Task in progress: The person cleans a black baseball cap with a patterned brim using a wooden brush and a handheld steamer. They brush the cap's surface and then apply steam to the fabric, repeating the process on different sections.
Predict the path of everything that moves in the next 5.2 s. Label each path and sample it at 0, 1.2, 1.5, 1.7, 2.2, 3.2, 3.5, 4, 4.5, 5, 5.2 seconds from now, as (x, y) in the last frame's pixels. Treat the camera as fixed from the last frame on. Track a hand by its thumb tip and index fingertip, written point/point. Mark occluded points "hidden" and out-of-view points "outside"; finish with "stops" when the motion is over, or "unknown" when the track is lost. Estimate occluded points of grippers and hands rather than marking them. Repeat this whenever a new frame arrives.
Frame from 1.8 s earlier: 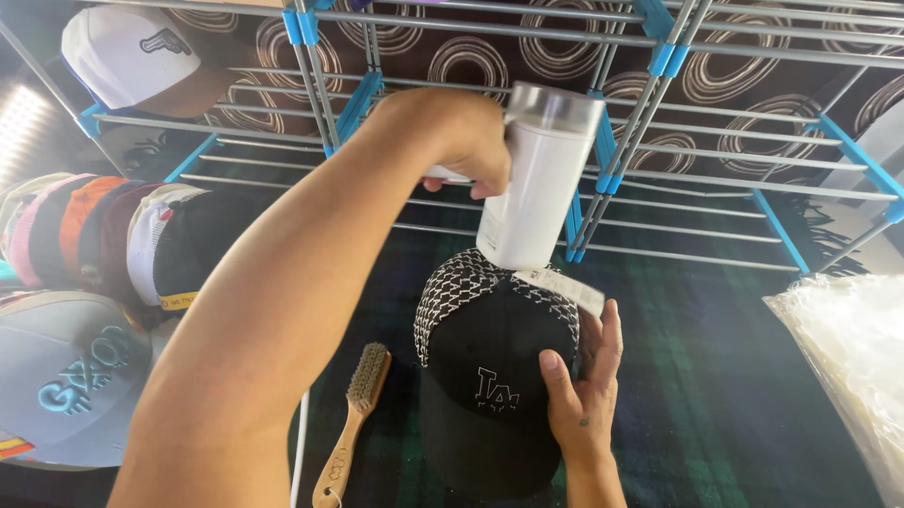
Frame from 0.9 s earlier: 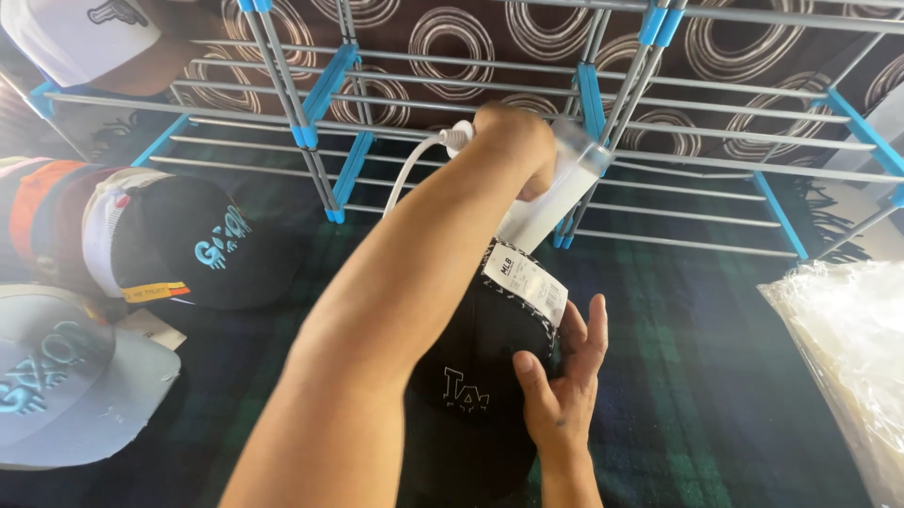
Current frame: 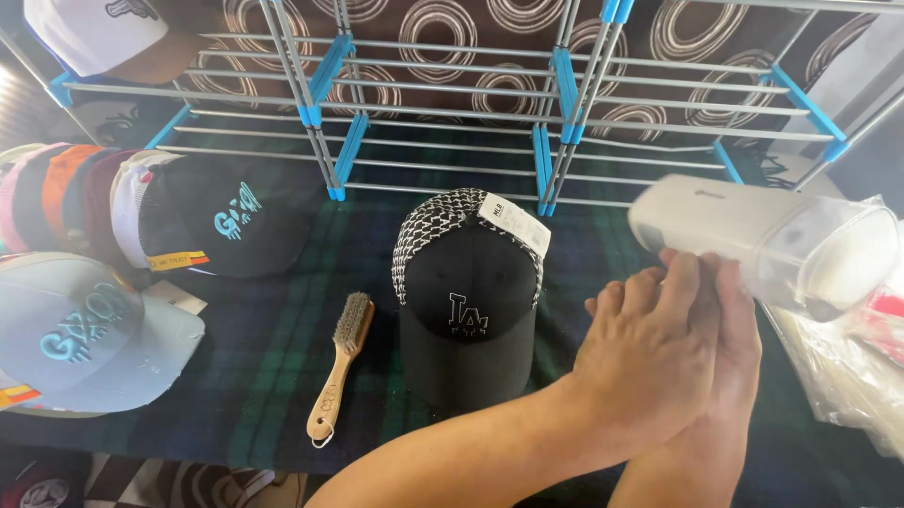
white handheld steamer: (749, 243) (594, 170) (561, 156) (552, 150) (538, 134) (621, 179) (620, 203) (647, 277) (626, 300) (627, 269) (624, 242)
white paper cap tag: (514, 223) (439, 191) (436, 192) (433, 193) (433, 196) (432, 200) (433, 201) (431, 202) (425, 206) stops
left hand: (710, 311)/(707, 267) (444, 202)/(433, 220) (438, 205)/(429, 218) (435, 207)/(430, 200) (436, 216)/(426, 208) (436, 214)/(423, 211) (435, 214)/(422, 217) (434, 221)/(419, 205) (427, 222)/(409, 206) (431, 225)/(404, 200) (429, 222)/(403, 200)
right hand: (718, 268)/(668, 253) (606, 234)/(599, 218) (580, 200)/(575, 197) (565, 176)/(571, 173) (556, 143)/(564, 155) (635, 199)/(625, 222) (625, 235)/(620, 258) (652, 313)/(652, 339) (628, 329)/(613, 352) (633, 299)/(615, 315) (630, 270)/(613, 289)

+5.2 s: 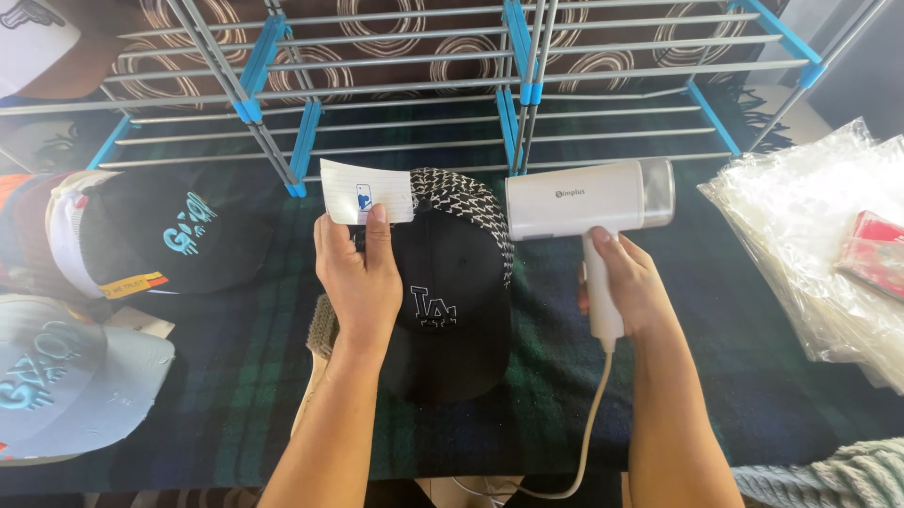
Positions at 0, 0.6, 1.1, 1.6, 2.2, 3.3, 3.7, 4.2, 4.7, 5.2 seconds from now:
white handheld steamer: (590, 202) (624, 207) (553, 123) (541, 139) (649, 172) (520, 119) (576, 159) (607, 267) (560, 145) (510, 108)
left hand: (375, 210)/(343, 189) (377, 212)/(350, 192) (368, 215)/(308, 188) (332, 318)/(294, 288) (387, 391)/(362, 363) (384, 392)/(367, 365) stops
right hand: (599, 231)/(585, 252) (648, 222)/(616, 247) (570, 161)/(589, 183) (562, 173)/(600, 200) (695, 199)/(643, 212) (535, 159)/(553, 150) (587, 200)/(602, 215) (615, 298)/(615, 329) (575, 191)/(598, 196) (534, 116)/(536, 134)

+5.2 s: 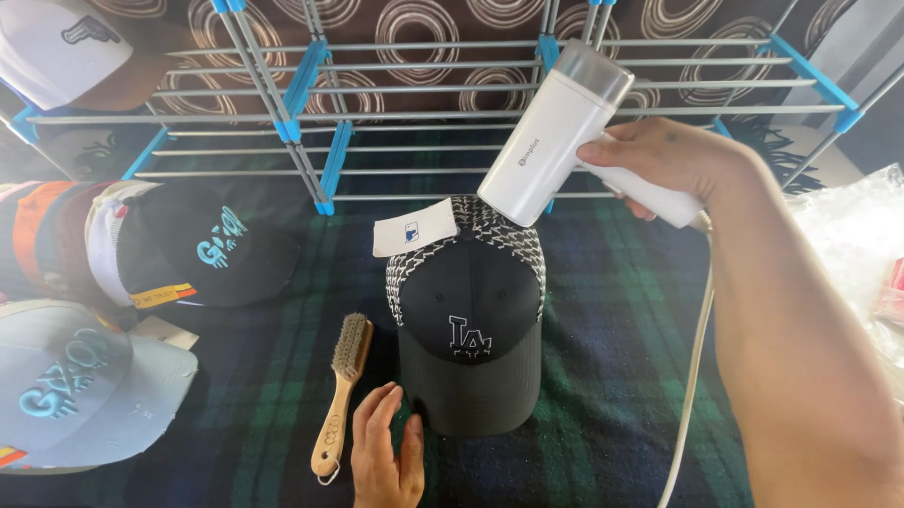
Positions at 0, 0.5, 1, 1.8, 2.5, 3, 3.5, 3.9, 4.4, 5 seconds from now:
white handheld steamer: (558, 141) (586, 198) (628, 210) (625, 218) (637, 197) (523, 125) (559, 171) (635, 169) (593, 303) (525, 230)
left hand: (414, 419)/(400, 390) (413, 420)/(399, 389) (411, 420)/(395, 391) (411, 420)/(395, 391) (415, 422)/(401, 393) (418, 418)/(406, 390) (419, 421)/(405, 389) (414, 422)/(402, 393) (421, 420)/(414, 392) (419, 405)/(419, 386)
right hand: (583, 151)/(581, 167) (604, 210)/(590, 232) (644, 241)/(626, 256) (637, 246)/(623, 269) (650, 231)/(660, 257) (547, 128)/(550, 155) (575, 176)/(576, 196) (657, 216)/(676, 258) (587, 377)/(625, 362) (527, 310)/(583, 283)

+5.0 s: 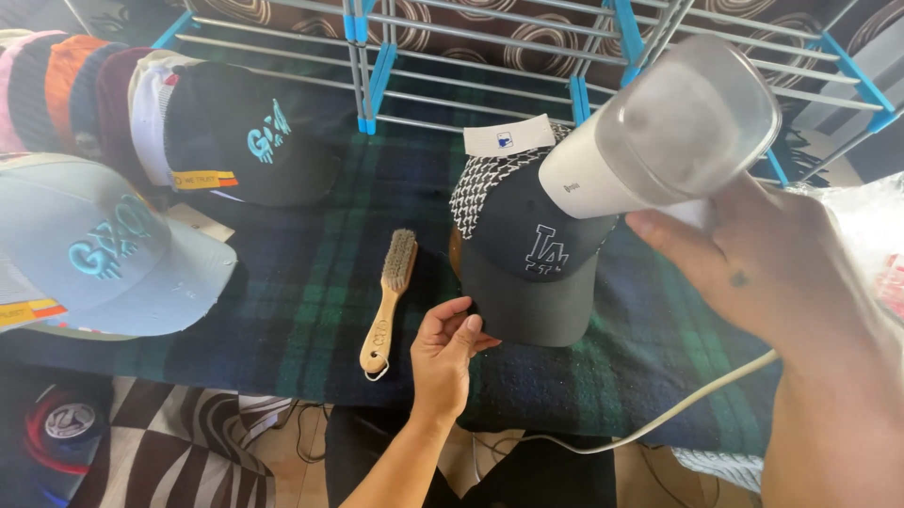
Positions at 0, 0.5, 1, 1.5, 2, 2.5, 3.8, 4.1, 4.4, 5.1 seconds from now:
white handheld steamer: (650, 144) (527, 218) (458, 290) (482, 273) (571, 212) (607, 124) (611, 285) (675, 281) (680, 144) (684, 297)
left hand: (474, 320)/(472, 304) (477, 322)/(473, 304) (487, 327)/(483, 308) (484, 328)/(477, 300) (480, 325)/(470, 322) (478, 324)/(471, 321) (469, 320)/(460, 317) (469, 320)/(463, 316) (468, 319)/(463, 315) (461, 319)/(453, 313)
right hand: (644, 219)/(689, 205) (567, 273)/(617, 184) (501, 330)/(521, 252) (529, 328)/(548, 236) (582, 277)/(611, 229) (605, 178)/(628, 163) (647, 344)/(653, 313) (681, 355)/(701, 338) (679, 205)/(672, 176) (668, 336)/(667, 374)

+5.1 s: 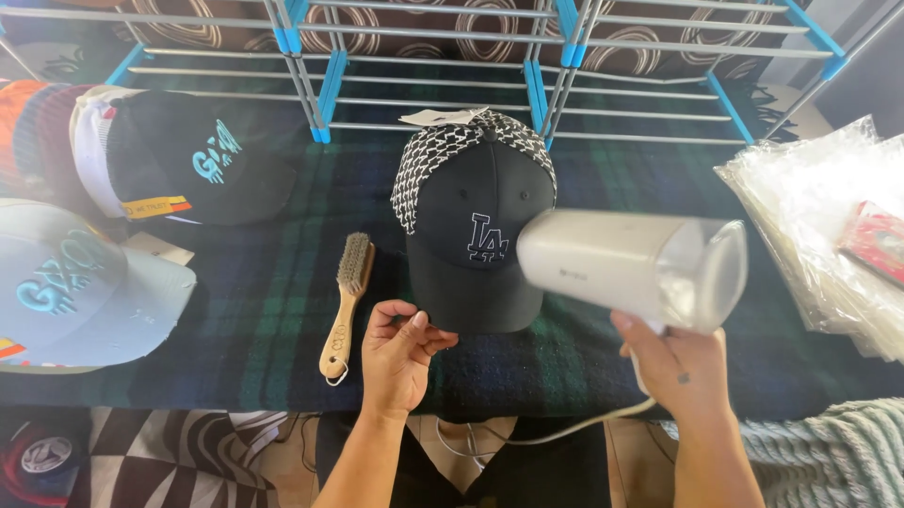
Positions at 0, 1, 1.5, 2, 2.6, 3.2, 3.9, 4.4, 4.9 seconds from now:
white handheld steamer: (630, 271) (642, 268) (631, 225) (645, 257) (618, 303) (571, 305) (484, 295) (408, 210) (548, 308)
left hand: (417, 317)/(408, 312) (420, 317)/(412, 314) (415, 318)/(406, 313) (420, 318)/(409, 306) (422, 318)/(416, 303) (420, 317)/(418, 303) (374, 308)/(419, 296) (368, 308)/(414, 298) (364, 309)/(417, 296)
right hand: (617, 312)/(622, 349) (632, 321)/(622, 353) (616, 263)/(605, 314) (641, 299)/(637, 311) (621, 361)/(629, 406) (570, 372)/(582, 328) (506, 372)/(543, 331) (438, 287)/(475, 252) (568, 378)/(607, 366)

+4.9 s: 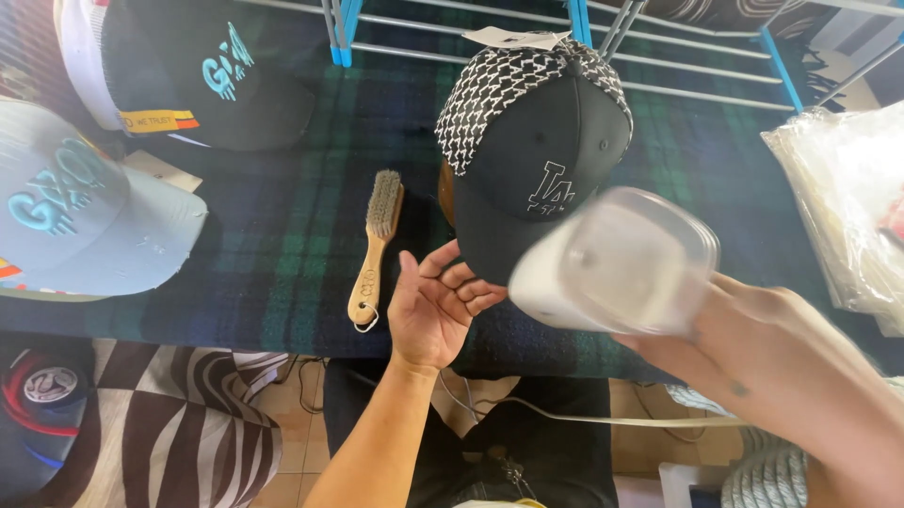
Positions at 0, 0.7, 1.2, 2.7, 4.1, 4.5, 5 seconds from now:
white handheld steamer: (614, 268) (664, 262) (668, 257) (675, 259) (728, 169) (807, 265) (787, 265)
wooden brush: (374, 247) (374, 247) (374, 247) (374, 247) (374, 247) (363, 236) (493, 133)
left hand: (404, 256)/(462, 246) (463, 265)/(465, 254) (460, 262)/(459, 254) (460, 262)/(458, 254) (453, 262)/(452, 252) (365, 253)/(356, 254) (490, 131)/(467, 129)
right hand: (633, 343)/(675, 333) (665, 311)/(661, 357) (666, 306)/(662, 335) (670, 328)/(686, 311) (722, 224)/(700, 241) (781, 303)/(750, 324) (769, 302)/(727, 313)

